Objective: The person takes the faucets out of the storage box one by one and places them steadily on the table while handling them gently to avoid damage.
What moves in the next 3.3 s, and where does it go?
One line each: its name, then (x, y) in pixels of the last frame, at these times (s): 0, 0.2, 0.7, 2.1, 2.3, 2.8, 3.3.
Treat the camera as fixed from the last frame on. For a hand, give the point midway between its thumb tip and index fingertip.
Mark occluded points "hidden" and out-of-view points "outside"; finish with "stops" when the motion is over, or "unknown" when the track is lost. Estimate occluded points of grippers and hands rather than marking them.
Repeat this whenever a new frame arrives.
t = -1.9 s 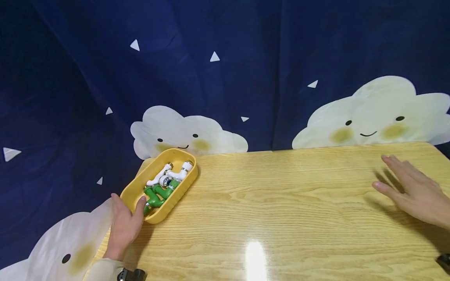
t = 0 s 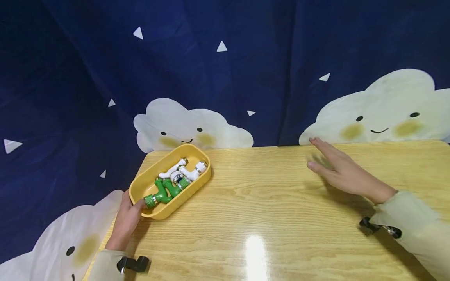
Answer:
yellow plastic storage box: (171, 181) (172, 182) (176, 184) (193, 185) (195, 186) (206, 185) (211, 185)
white plastic faucet: (193, 173) (195, 176) (198, 180) (214, 186) (216, 186) (226, 188) (232, 189)
left hand: (141, 193) (142, 193) (145, 192) (161, 188) (163, 188) (173, 185) (180, 183)
right hand: (311, 152) (305, 152) (289, 151) (256, 167) (254, 168) (246, 176) (249, 175)

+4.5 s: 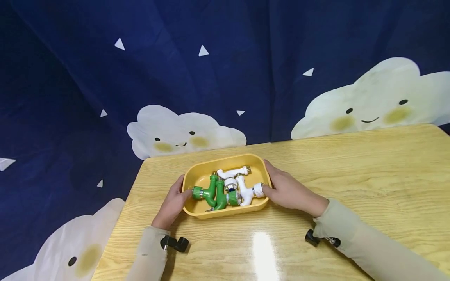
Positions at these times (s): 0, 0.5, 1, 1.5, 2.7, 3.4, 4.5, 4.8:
yellow plastic storage box: (226, 186) (236, 186) (245, 188) (253, 188) (254, 189) stops
white plastic faucet: (247, 192) (257, 194) (266, 196) (275, 196) (275, 199) stops
left hand: (196, 181) (205, 180) (212, 180) (218, 182) (219, 182) (219, 183) (219, 185) (217, 187)
right hand: (267, 171) (277, 173) (288, 176) (296, 176) (299, 181) (298, 181) (294, 183) (293, 183)

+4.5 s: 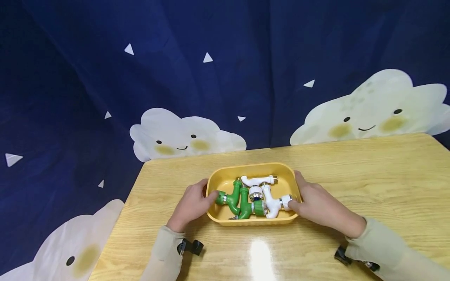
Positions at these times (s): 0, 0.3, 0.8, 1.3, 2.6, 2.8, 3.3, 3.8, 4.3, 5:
right hand: (292, 187) (291, 186) (293, 185) (295, 184) (294, 182) (294, 181) (293, 175) (289, 179) (284, 186) (282, 193)

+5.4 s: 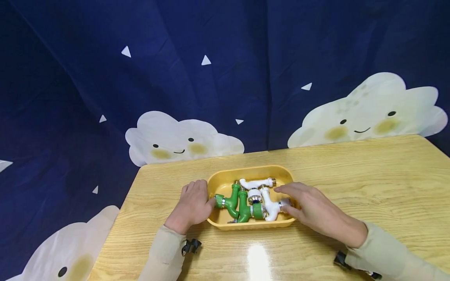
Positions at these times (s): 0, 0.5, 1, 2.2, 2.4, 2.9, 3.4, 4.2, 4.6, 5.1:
right hand: (280, 199) (278, 203) (277, 205) (279, 210) (279, 211) (280, 211) stops

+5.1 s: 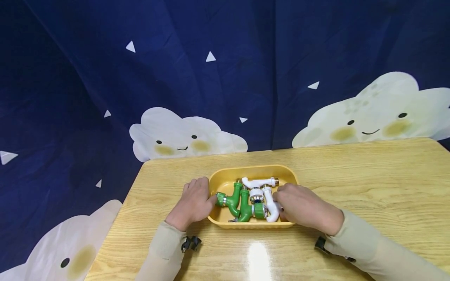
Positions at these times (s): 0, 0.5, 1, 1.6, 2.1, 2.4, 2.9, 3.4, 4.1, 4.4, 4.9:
white plastic faucet: (272, 206) (272, 206) (272, 205) (271, 204) (270, 203) (270, 202) (271, 201) (272, 200) (273, 198) stops
right hand: (285, 209) (281, 209) (281, 206) (279, 205) (279, 204) (278, 204) (277, 206) (279, 203) (280, 201) (284, 199) (283, 195)

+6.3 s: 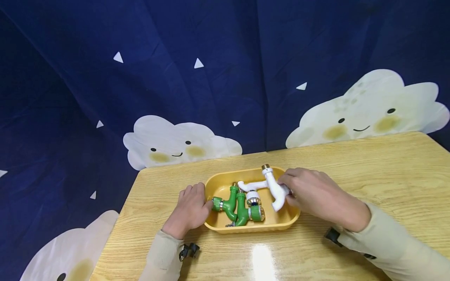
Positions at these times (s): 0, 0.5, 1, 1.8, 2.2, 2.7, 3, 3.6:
white plastic faucet: (277, 190) (279, 187) (283, 185) (286, 181) (289, 179) (292, 177) stops
right hand: (283, 191) (286, 189) (290, 186) (294, 183) stops

